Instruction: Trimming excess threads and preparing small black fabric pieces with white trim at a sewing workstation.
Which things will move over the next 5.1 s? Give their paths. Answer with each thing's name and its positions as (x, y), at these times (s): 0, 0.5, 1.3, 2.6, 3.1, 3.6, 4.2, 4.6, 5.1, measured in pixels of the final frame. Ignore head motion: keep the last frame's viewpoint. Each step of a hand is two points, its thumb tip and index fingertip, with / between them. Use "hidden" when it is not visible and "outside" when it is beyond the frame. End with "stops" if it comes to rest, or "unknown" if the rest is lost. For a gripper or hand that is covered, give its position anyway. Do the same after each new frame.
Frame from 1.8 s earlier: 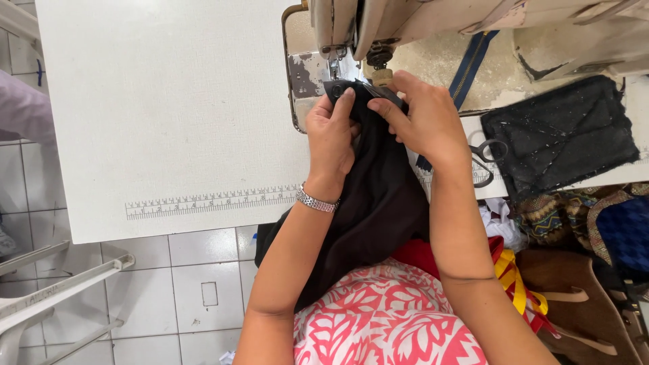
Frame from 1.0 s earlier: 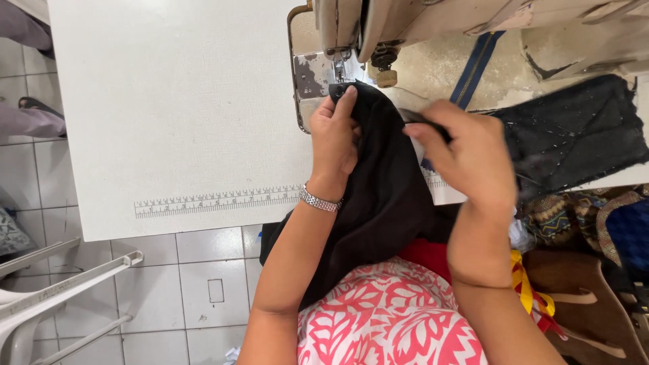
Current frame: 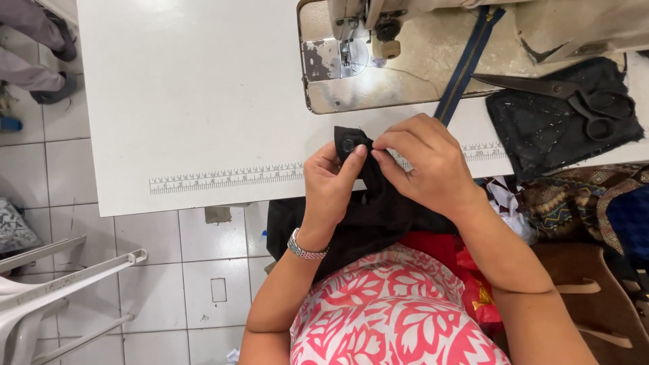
black garment with white trim: (370, 218) (355, 227) (366, 224) (366, 225) (370, 224) (365, 201) (368, 188) (367, 186) (370, 184)
large dark scissors: (564, 91) (564, 91) (564, 91) (564, 91) (564, 91) (564, 91) (553, 73) (472, 70) (456, 67)
left hand: (364, 145)/(362, 156) (357, 161)/(358, 172) (351, 163)/(352, 172) (373, 169)/(373, 171) (374, 157)/(378, 166) (345, 86)/(350, 93) (365, 58)/(350, 63) (359, 66)/(338, 64) (362, 68)/(343, 65)
right hand: (376, 147)/(377, 145) (371, 177)/(371, 184) (371, 178)/(371, 168) (386, 186)/(390, 190) (391, 177)/(391, 186) (422, 114)/(423, 110) (512, 55)/(489, 49) (397, 70)/(402, 75) (387, 73)/(407, 84)

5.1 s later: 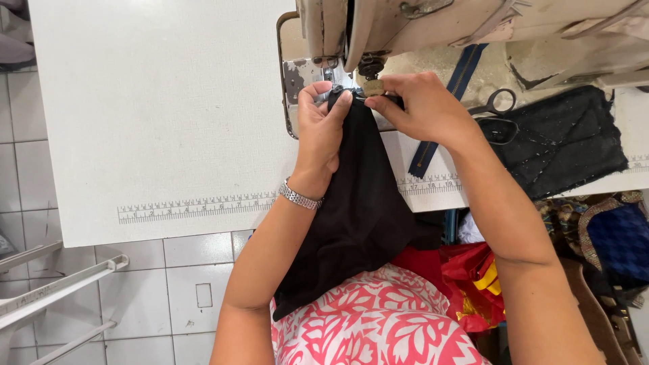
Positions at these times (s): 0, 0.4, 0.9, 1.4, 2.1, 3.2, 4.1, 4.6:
black garment with white trim: (355, 213) (356, 215) (350, 226) (357, 252) (350, 275) (359, 271) (369, 268) (359, 274)
large dark scissors: (444, 109) (447, 118) (480, 232) hidden hidden (487, 226) (554, 168) (554, 168)
left hand: (347, 93)/(327, 87) (347, 95)/(328, 89) (329, 105)/(315, 102) (322, 175)/(305, 165) (319, 212)/(302, 203) (325, 211)/(306, 200) (364, 221)/(346, 206) (356, 241)/(348, 234)
right hand: (373, 100)/(394, 111) (384, 98)/(388, 108) (403, 206)/(411, 207) (370, 219)/(373, 189) (368, 225)/(369, 223) (384, 206)/(389, 200) (376, 219)/(377, 211) (368, 231)/(364, 228)

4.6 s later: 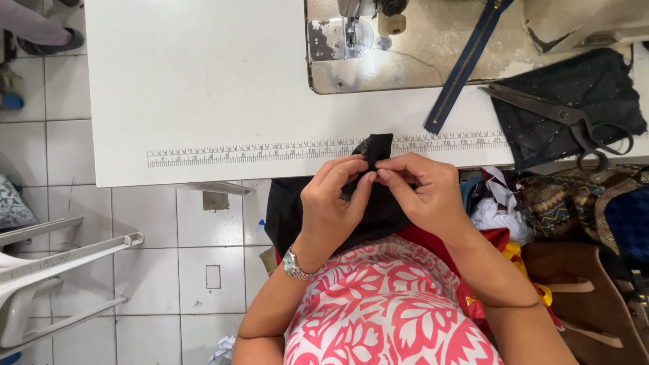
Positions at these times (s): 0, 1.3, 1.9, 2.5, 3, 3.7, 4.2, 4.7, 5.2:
black garment with white trim: (373, 208) (379, 209) (377, 216) (391, 208) (381, 223) (408, 223) (407, 227) (382, 212) (402, 217)
left hand: (371, 174)/(364, 166) (372, 175)/(375, 182) (379, 193)/(388, 188) (391, 217)/(390, 215) (397, 286)/(377, 298) (399, 201)/(412, 184) (414, 208)/(415, 189) (360, 219)/(344, 218) (400, 195)/(399, 176)
right hand: (383, 168)/(380, 166) (391, 167)/(390, 167) (403, 163)/(402, 160) (407, 229)/(407, 210) (418, 299)/(429, 296) (442, 186)/(448, 192) (450, 185)/(457, 195) (531, 157)/(531, 179) (458, 182)/(472, 202)

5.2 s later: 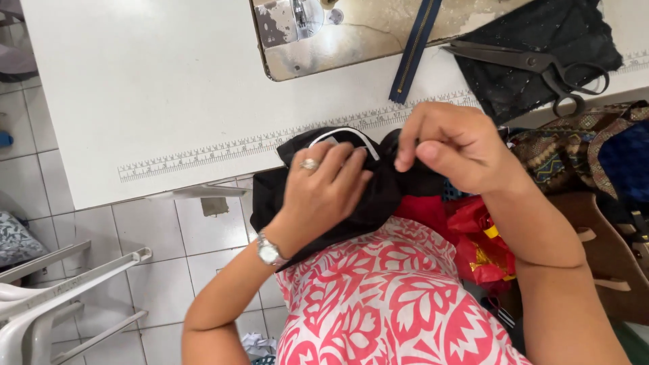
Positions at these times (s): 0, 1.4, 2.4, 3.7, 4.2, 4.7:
black garment with white trim: (370, 193) (335, 202) (335, 202) (331, 201) (337, 199) (338, 196)
left hand: (369, 171)/(366, 152) (326, 236)/(323, 237) (318, 232)/(329, 230) (327, 238)/(322, 236) (333, 237)/(334, 235) (369, 254)/(357, 247)
right hand: (413, 148)/(435, 166) (382, 179)/(373, 172) (364, 221)/(359, 211) (402, 205)/(398, 209) (373, 221)/(368, 223) (369, 232)/(367, 240)

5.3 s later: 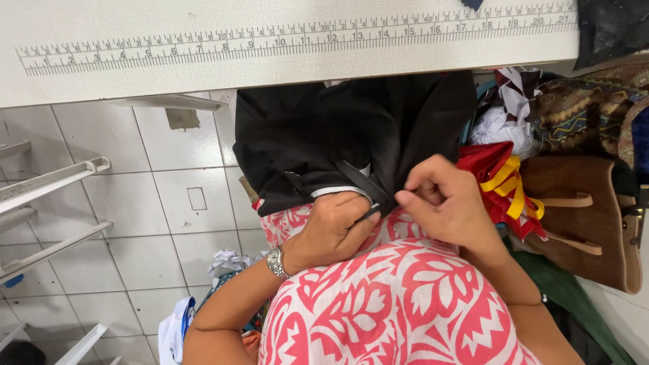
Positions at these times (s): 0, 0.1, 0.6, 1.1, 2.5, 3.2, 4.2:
black garment with white trim: (353, 137) (356, 136) (354, 138) (355, 140) (370, 144) (375, 156) (370, 143)
left hand: (376, 214)/(362, 228) (381, 216)/(363, 226) (360, 212)/(342, 232) (350, 234)/(338, 214) (306, 145)/(309, 140) (345, 157)/(338, 153) (352, 111)/(368, 129)
right hand: (399, 200)/(408, 189) (398, 208)/(412, 211) (514, 147)/(525, 199) (362, 186)/(376, 162) (415, 201)/(437, 154) (461, 169)/(442, 181) (390, 141)/(388, 124)

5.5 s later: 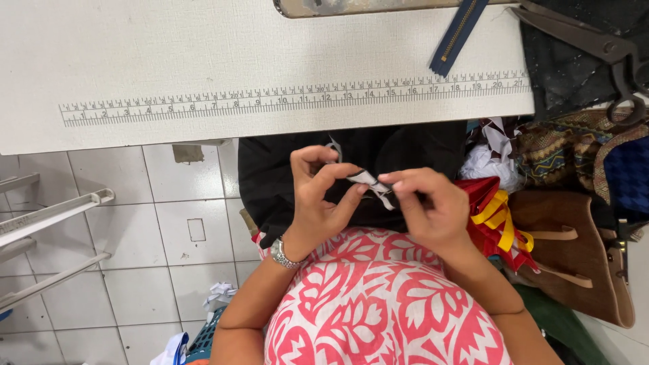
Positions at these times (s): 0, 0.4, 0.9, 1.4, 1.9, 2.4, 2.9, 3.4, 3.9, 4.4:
black garment with white trim: (360, 180) (358, 181) (353, 180) (352, 180) (359, 168) (369, 152) (355, 160) (358, 161) (343, 160) (355, 169)
large dark scissors: (611, 49) (611, 49) (611, 49) (611, 49) (609, 30) (634, 24) (462, 127) (459, 144) (447, 158) (445, 163)
left hand: (362, 181)/(355, 168) (342, 169)/(335, 160) (360, 177)/(355, 177) (355, 171)/(355, 170) (336, 66)/(331, 66) (367, 19)/(365, 24) (347, 85)/(346, 88) (361, 109)/(358, 110) (387, 129)/(384, 130) (381, 125)/(375, 142)
right hand: (396, 185)/(397, 187) (377, 181)/(382, 144) (378, 174)/(377, 152) (377, 160)/(372, 147) (566, 36)/outside (620, 4)/outside (401, 110)/(405, 100) (403, 128)/(410, 117) (406, 133)/(409, 127) (398, 146)/(411, 133)

